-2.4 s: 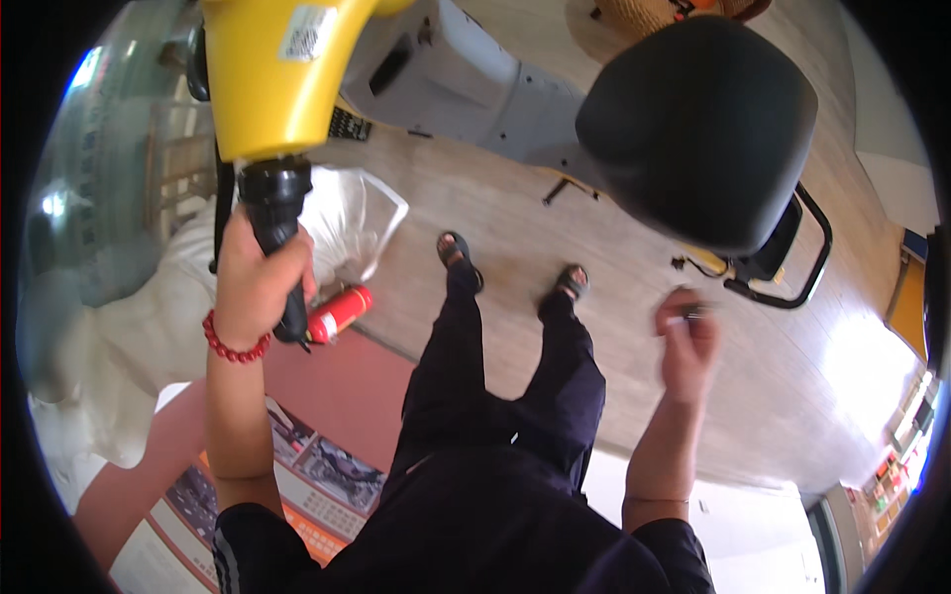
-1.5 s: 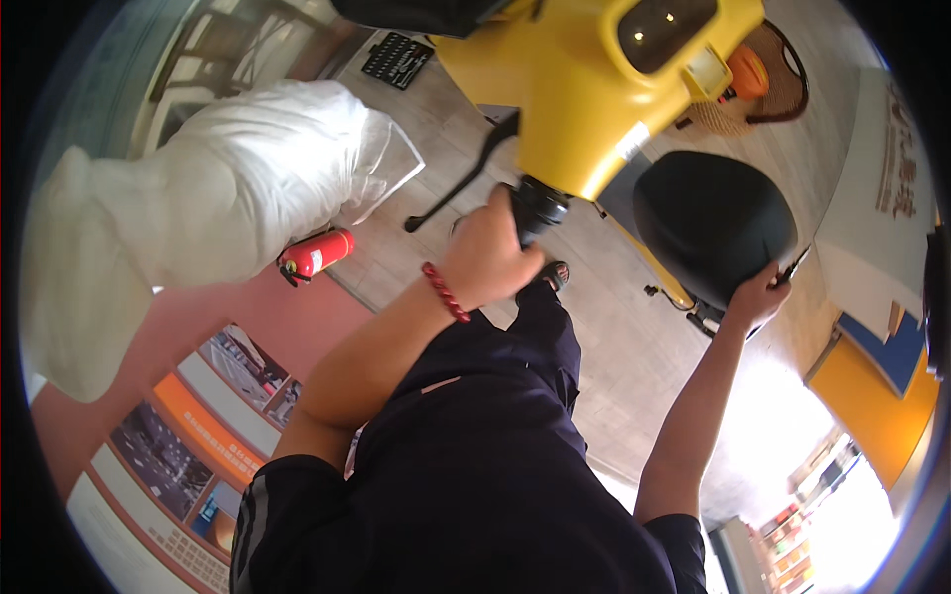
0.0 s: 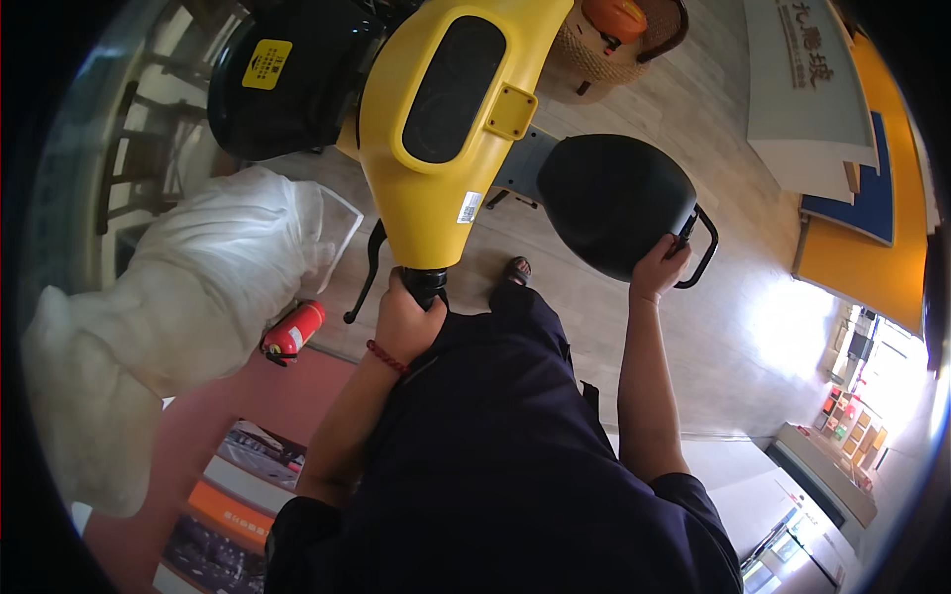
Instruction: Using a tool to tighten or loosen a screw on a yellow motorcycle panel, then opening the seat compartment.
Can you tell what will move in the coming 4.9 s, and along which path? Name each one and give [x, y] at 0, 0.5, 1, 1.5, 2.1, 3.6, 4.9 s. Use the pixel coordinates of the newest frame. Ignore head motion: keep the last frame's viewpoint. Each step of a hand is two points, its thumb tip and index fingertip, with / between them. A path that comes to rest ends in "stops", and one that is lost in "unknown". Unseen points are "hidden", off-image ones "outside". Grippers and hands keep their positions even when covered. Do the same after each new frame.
yellow electric scooter: [528, 160] [535, 163] [533, 162] [497, 147] [479, 163] [491, 193] [491, 193]
black hinged scooter seat: [617, 200] [617, 203] [560, 191] stops
black-handled screwdriver: [682, 238] [683, 233] [690, 301] [673, 316] [703, 294] [686, 249] hidden
left hand: [435, 296]/[413, 270] [436, 294]/[414, 264] [437, 294]/[414, 265] [402, 291]/[394, 279] [326, 318]/[287, 298] [509, 321]/[510, 314] [540, 308]/[541, 301]
right hand: [667, 233]/[676, 236] [668, 234]/[678, 235] [671, 315]/[675, 305] [667, 334]/[670, 325] [708, 309]/[707, 302] [693, 262]/[694, 259] unknown

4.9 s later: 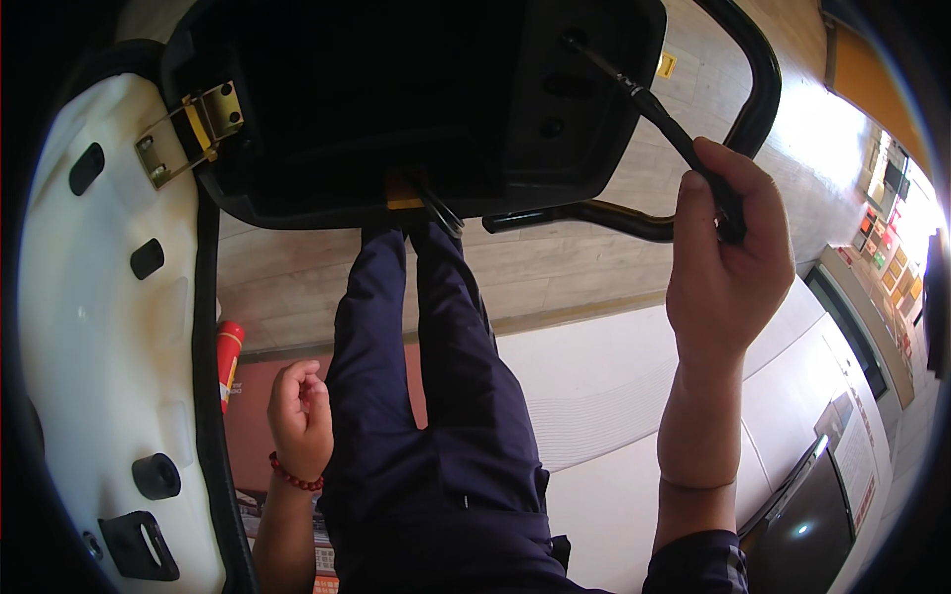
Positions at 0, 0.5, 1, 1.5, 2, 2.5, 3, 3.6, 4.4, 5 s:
black-handled screwdriver: hidden [656, 120] [654, 111] [528, 366] [533, 409] [676, 316] [689, 295] [701, 320] [768, 211] [781, 239]
left hand: [316, 385]/[315, 368] [316, 383]/[315, 364] [316, 382]/[315, 366] [360, 402]/[357, 386] [369, 428]/[366, 410] [529, 396]/[525, 384] [686, 480]/[689, 461] [762, 369]/[748, 365] [671, 451]/[656, 441] [485, 576]/[466, 574]

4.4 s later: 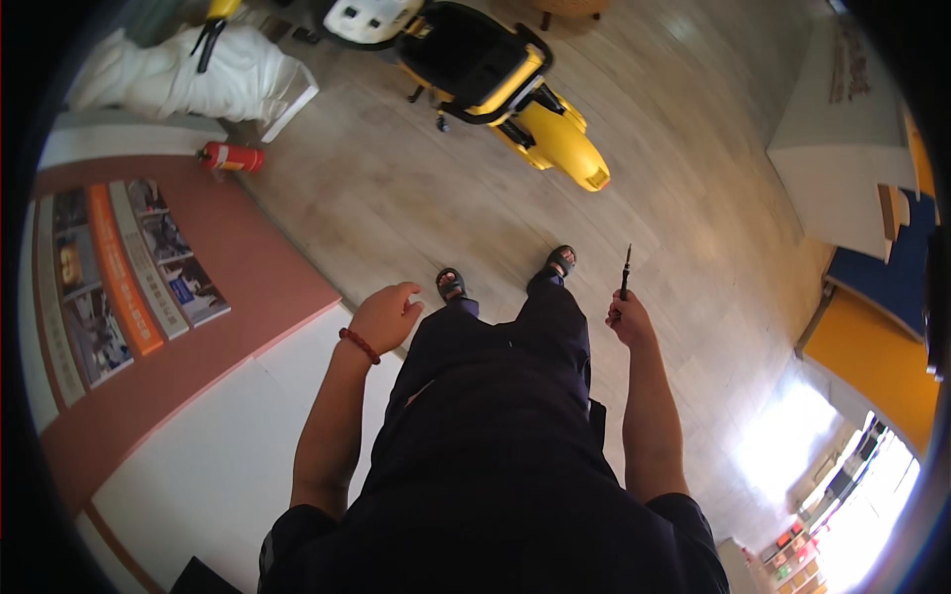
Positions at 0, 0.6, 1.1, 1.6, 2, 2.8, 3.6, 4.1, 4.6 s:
yellow electric scooter: [431, 45] [431, 45] [431, 45] [382, 23] [398, 24] [393, 20] [409, 27] [425, 26] [417, 27]
black-handled screwdriver: [624, 278] [618, 273] [580, 148] [556, 211] [501, 236] [542, 167] [594, 95] hidden hidden
left hand: [420, 306]/[416, 293] [245, 218]/[244, 205] [166, 110]/[165, 97] [212, 51]/[198, 45] [230, 42]/[222, 33] [226, 53]/[222, 57] outside outside outside
right hand: [614, 303]/[615, 299] [594, 269]/[585, 269] [560, 149]/[544, 156] [536, 197]/[523, 198] [483, 219]/[474, 218] [528, 158]/[531, 168] [564, 99]/[563, 118] [582, 87]/[596, 86] [579, 74]/[592, 87]

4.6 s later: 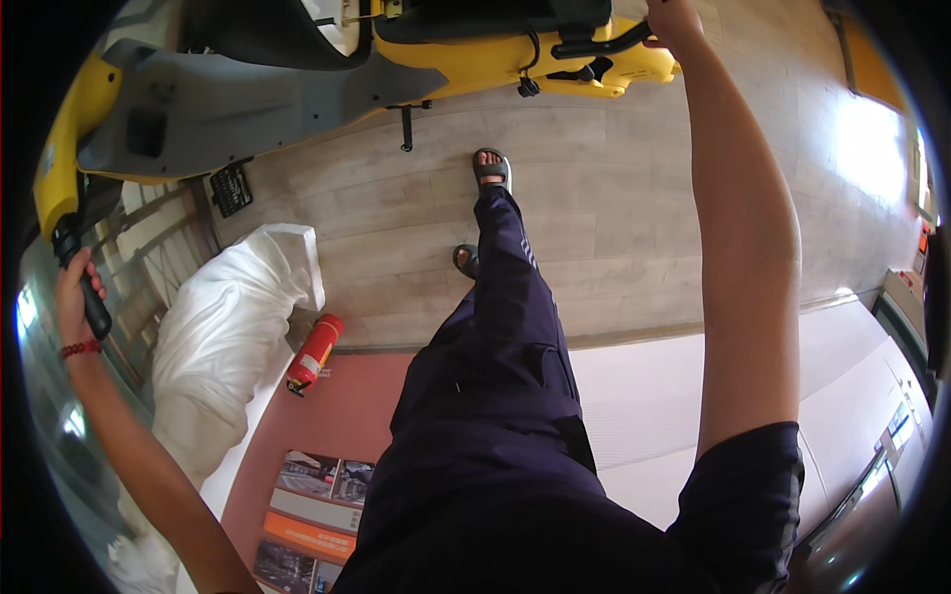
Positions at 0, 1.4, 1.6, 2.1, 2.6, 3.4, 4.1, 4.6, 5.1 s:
yellow electric scooter: [349, 82] [339, 87] [345, 84] [338, 82] [352, 87] [376, 84] [384, 80] [379, 82] [377, 87]
left hand: [84, 247]/[85, 261] [119, 272]/[119, 274] [124, 281]/[123, 280] [126, 281]/[126, 283] [132, 272]/[132, 278] [132, 267]/[137, 279] [144, 282]/[149, 291] [159, 298]/[161, 303] [119, 267]/[124, 280]
right hand: outside/[648, 4] [649, 23]/[660, 42] [643, 31]/[655, 50] [643, 35]/[654, 48] [648, 32]/[659, 44] [654, 27]/[665, 42] [659, 35]/[670, 50] [661, 45]/[671, 56] [659, 23]/[666, 39]

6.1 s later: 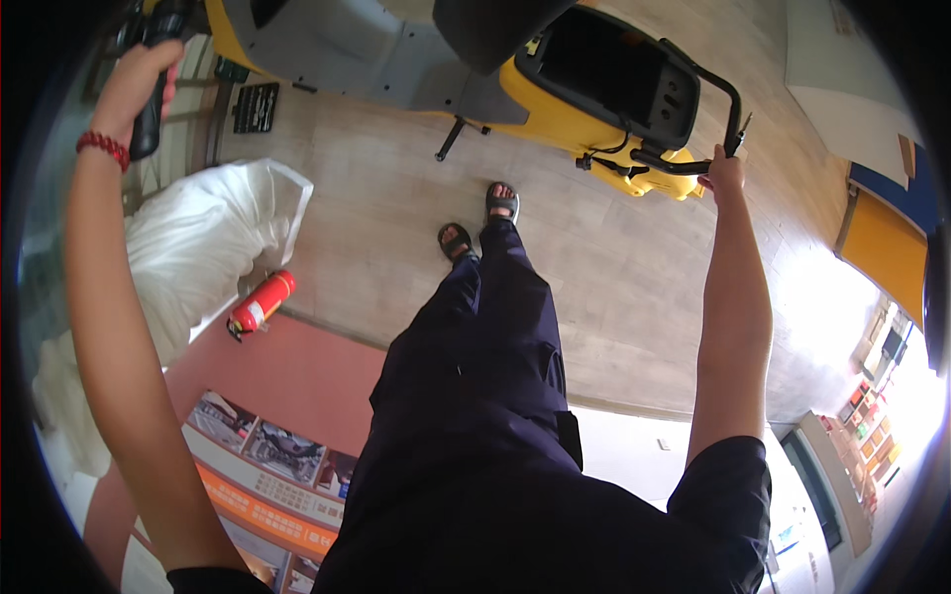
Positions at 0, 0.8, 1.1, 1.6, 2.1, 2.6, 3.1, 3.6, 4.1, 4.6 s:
yellow electric scooter: [461, 82] [465, 40] [480, 7] [477, 14] [452, 62] [443, 50] [448, 47] [460, 55] [459, 75] [444, 42]
black-handled screwdriver: [740, 137] hidden hidden hidden hidden hidden hidden [646, 273] [595, 336] [724, 161]
left hand: [182, 45]/[171, 69] [173, 93]/[172, 94] [165, 113]/[164, 112] [174, 96]/[170, 97] [189, 79]/[185, 87] [192, 85]/[189, 89] [191, 91]/[189, 90] [187, 74]/[181, 80] [187, 53]/[181, 67] [170, 108]/[169, 107]
right hand: [714, 142]/[708, 161] [697, 150]/[696, 166] [690, 153]/[692, 169] [688, 148]/[690, 164] [698, 146]/[699, 161] [699, 149]/[700, 163] [694, 151]/[695, 164] [633, 275]/[630, 284] [582, 332]/[569, 333] [713, 155]/[697, 160]

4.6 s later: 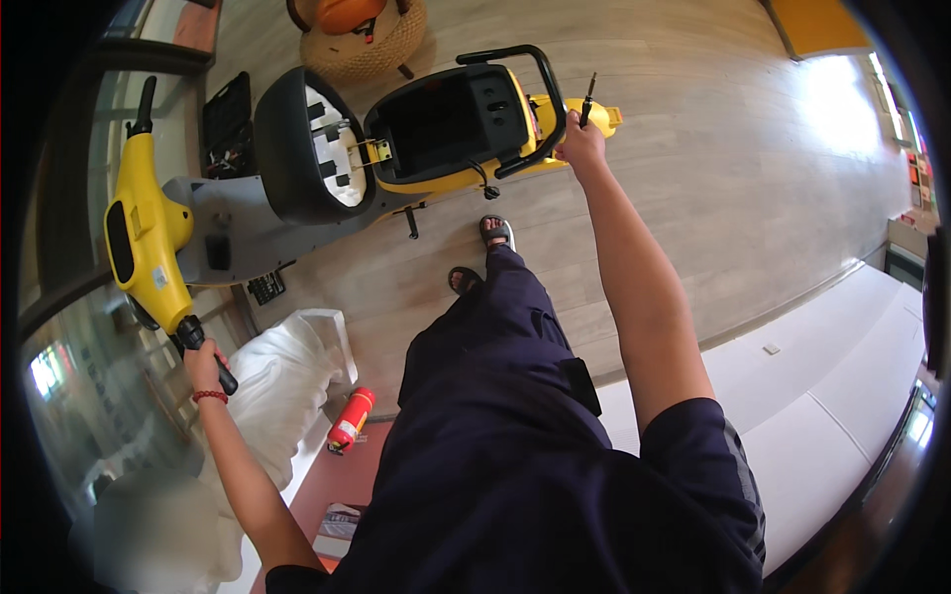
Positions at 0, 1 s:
yellow electric scooter: [334, 193] [344, 172]

